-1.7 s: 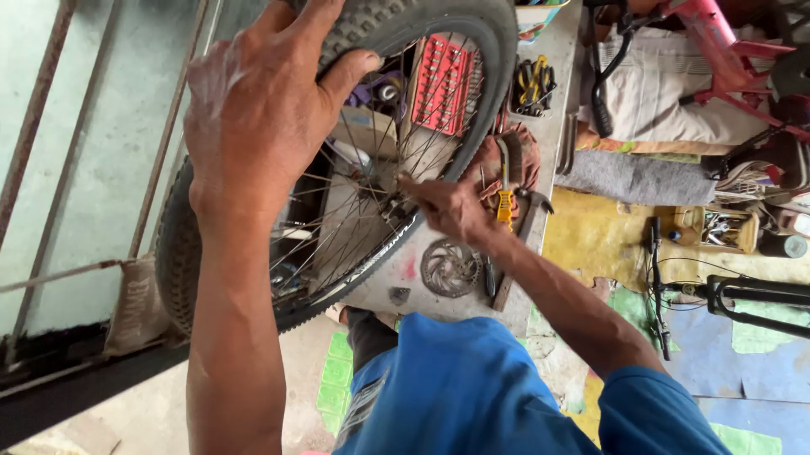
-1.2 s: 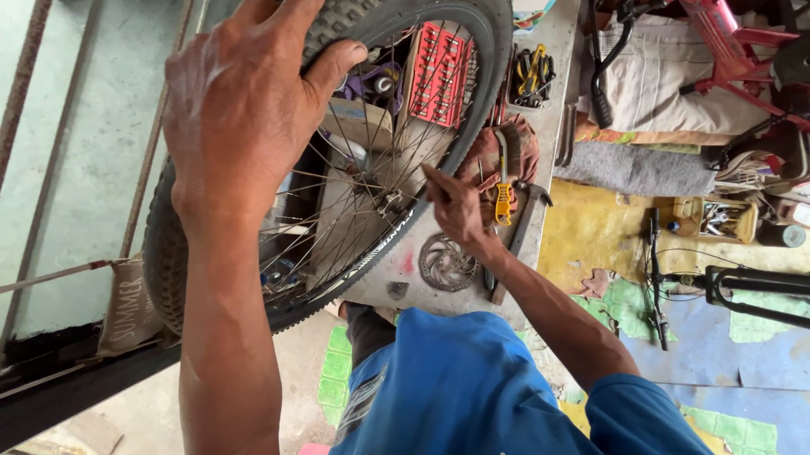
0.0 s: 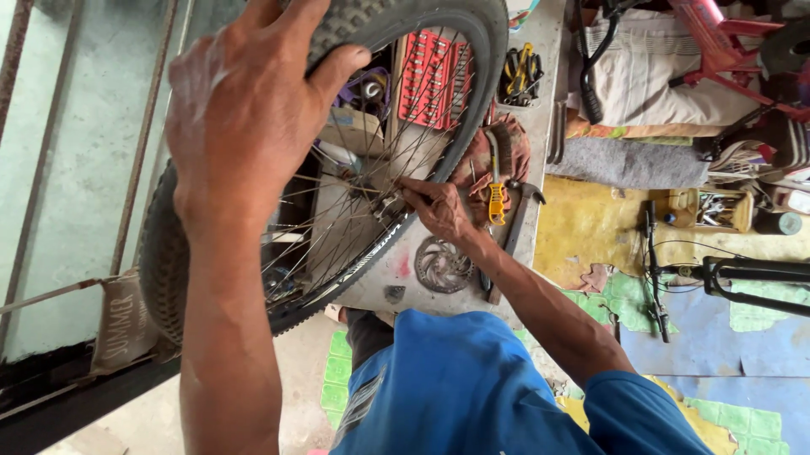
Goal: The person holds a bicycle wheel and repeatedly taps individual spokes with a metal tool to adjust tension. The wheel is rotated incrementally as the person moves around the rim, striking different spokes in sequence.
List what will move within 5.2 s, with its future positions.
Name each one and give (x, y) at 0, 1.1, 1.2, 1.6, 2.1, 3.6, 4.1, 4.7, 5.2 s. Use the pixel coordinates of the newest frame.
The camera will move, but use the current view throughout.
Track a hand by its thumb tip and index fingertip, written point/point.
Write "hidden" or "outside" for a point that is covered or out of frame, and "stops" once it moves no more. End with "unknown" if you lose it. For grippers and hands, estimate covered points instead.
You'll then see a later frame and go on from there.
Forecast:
small metal tool: (400, 186) (410, 175) (437, 142) (409, 176) (407, 174) (444, 130) (424, 157) (436, 137) (431, 163)
left hand: (362, 59)/outside (355, 73)/outside (359, 70)/outside (352, 74)/outside (348, 73)/outside (346, 83)/outside (345, 75)/outside (341, 82)/outside (337, 81)/outside
right hand: (409, 193)/(401, 178) (424, 172)/(407, 169) (445, 151)/(433, 141) (424, 176)/(411, 173) (416, 175)/(404, 174) (453, 138)/(440, 128) (436, 161)/(420, 155) (440, 140)/(430, 143) (439, 174)/(425, 162)

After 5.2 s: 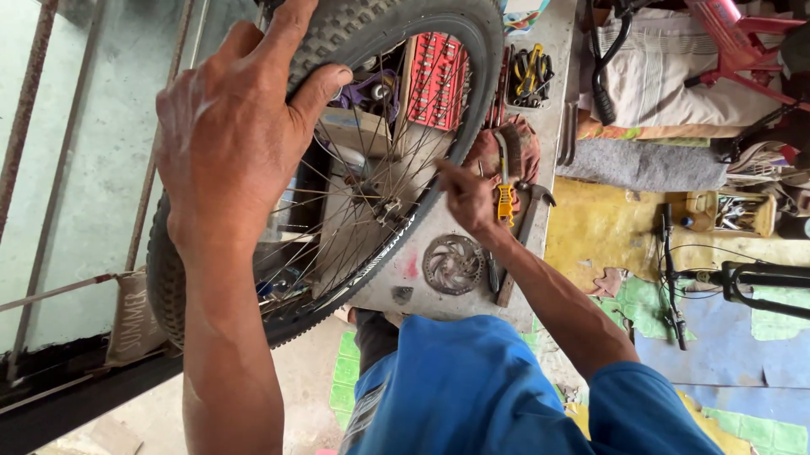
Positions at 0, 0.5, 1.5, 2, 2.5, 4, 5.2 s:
small metal tool: (439, 164) (432, 159) (421, 172) (422, 173) (425, 173) (449, 167) (404, 192)
left hand: (342, 82)/outside (340, 78)/outside (355, 86)/outside (356, 88)/outside (376, 95)/outside (368, 114)/(329, 10) (348, 99)/outside
right hand: (448, 175)/(434, 163) (438, 162)/(425, 163) (429, 175)/(422, 167) (430, 176)/(423, 166) (431, 176)/(429, 164) (453, 168)/(446, 165) (417, 196)/(405, 194)

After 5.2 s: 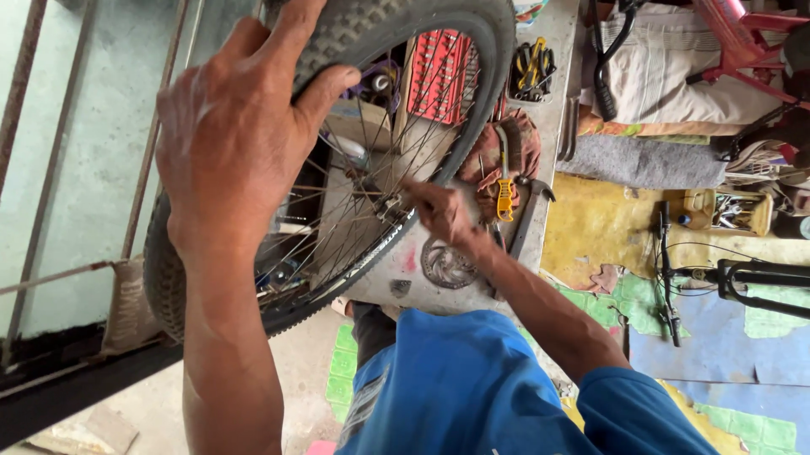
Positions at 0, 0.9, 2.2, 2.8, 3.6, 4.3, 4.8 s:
bicycle wheel with knobby black tire: (348, 159) (351, 158) (352, 151) (349, 158) (341, 150) (338, 142) (337, 145)
small metal tool: (404, 185) (440, 144) (454, 167) (421, 175) (445, 139) (418, 159) (416, 161)
left hand: (349, 87)/outside (355, 84)/outside (340, 86)/outside (352, 118)/(311, 16) (333, 72)/outside (328, 49)/outside (335, 46)/outside
right hand: (416, 189)/(404, 187) (444, 161)/(429, 141) (458, 160)/(452, 158) (429, 173)/(424, 174) (448, 147)/(440, 137) (424, 168)/(418, 152) (426, 168)/(416, 150)

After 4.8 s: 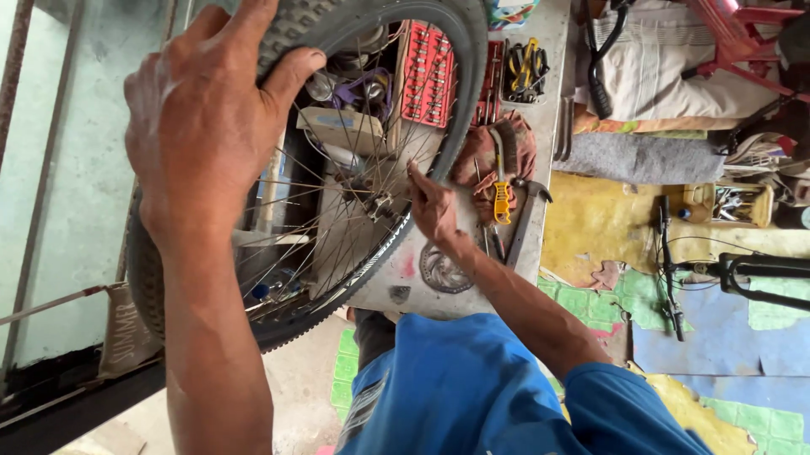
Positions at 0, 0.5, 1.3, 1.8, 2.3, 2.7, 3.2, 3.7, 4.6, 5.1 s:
bicycle wheel with knobby black tire: (327, 162) (332, 166) (328, 185) (329, 192) (340, 189) (341, 184) (336, 222) (346, 186) (324, 183) (334, 170)
small metal tool: (411, 167) (418, 179) (459, 106) (468, 121) (447, 142) (424, 163) (446, 167) (469, 93) (444, 145) (412, 189)
left hand: (321, 64)/outside (331, 69)/outside (365, 69)/outside (360, 98)/(325, 13) (369, 112)/(331, 16) (356, 121)/(313, 19) (356, 212)/(309, 114) (257, 265)/(187, 206) (364, 96)/(285, 19) (372, 80)/(302, 29)
right hand: (422, 173)/(411, 156) (420, 191)/(416, 174) (462, 122)/(457, 102) (477, 139)/(457, 112) (453, 154)/(438, 139) (435, 175)/(422, 164) (450, 156)/(446, 156) (476, 91)/(468, 91) (442, 150)/(433, 136) (420, 202)/(408, 186)

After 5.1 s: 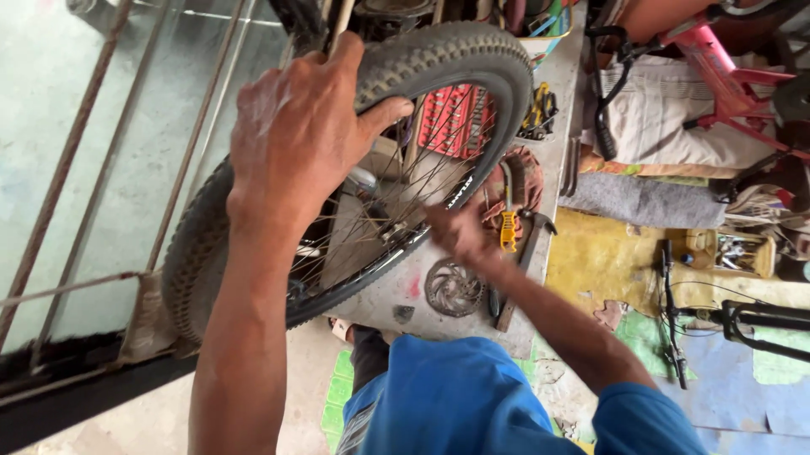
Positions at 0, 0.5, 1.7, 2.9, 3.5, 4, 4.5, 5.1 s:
small metal tool: (424, 211) (448, 188) (472, 150) (485, 142) (464, 167) (475, 154) (476, 152) (461, 153)
left hand: (402, 105)/(345, 58) (401, 114)/(348, 58) (397, 99)/(344, 36) (404, 96)/(353, 29) (397, 88)/(360, 3) (393, 92)/(356, 11) (394, 96)/(350, 20) (399, 91)/(358, 20)
right hand: (430, 225)/(420, 208) (442, 203)/(432, 184) (469, 164)/(467, 145) (487, 160)/(478, 147) (473, 182)/(453, 164) (480, 170)/(470, 150) (479, 166)/(463, 156) (464, 181)/(448, 155)

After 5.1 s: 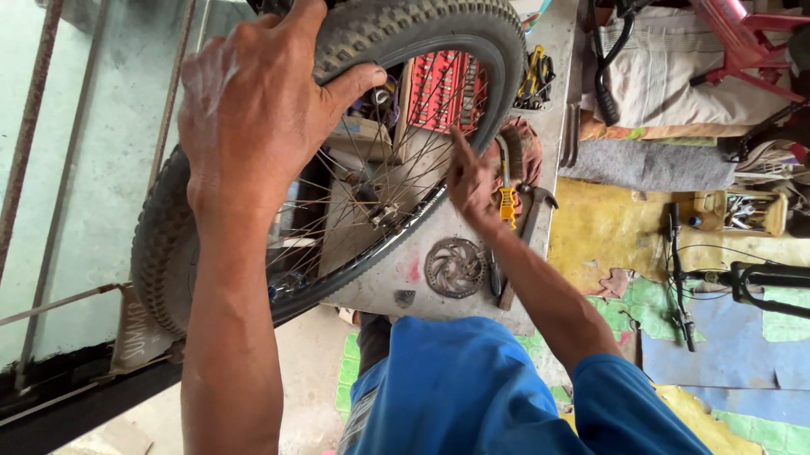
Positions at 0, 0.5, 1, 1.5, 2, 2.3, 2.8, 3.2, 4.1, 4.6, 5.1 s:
small metal tool: (453, 130) (414, 174) (401, 195) (412, 176) (399, 188) (414, 201) (397, 200) (399, 189) (460, 142) (435, 168) (443, 165)
left hand: (373, 72)/outside (369, 73)/outside (370, 75)/outside (369, 77)/(316, 0) (366, 76)/outside (363, 79)/outside (365, 84)/(313, 0) (353, 85)/(295, 14) (358, 78)/(299, 8) (360, 73)/outside (347, 77)/(287, 6)
right hand: (458, 159)/(440, 133) (426, 199)/(409, 177) (419, 202)/(404, 184) (420, 207)/(403, 181) (415, 211)/(402, 182) (414, 213)/(413, 190) (426, 213)/(401, 195) (414, 205)/(406, 185) (461, 169)/(447, 145) (439, 176)/(437, 153) (443, 181)/(444, 157)

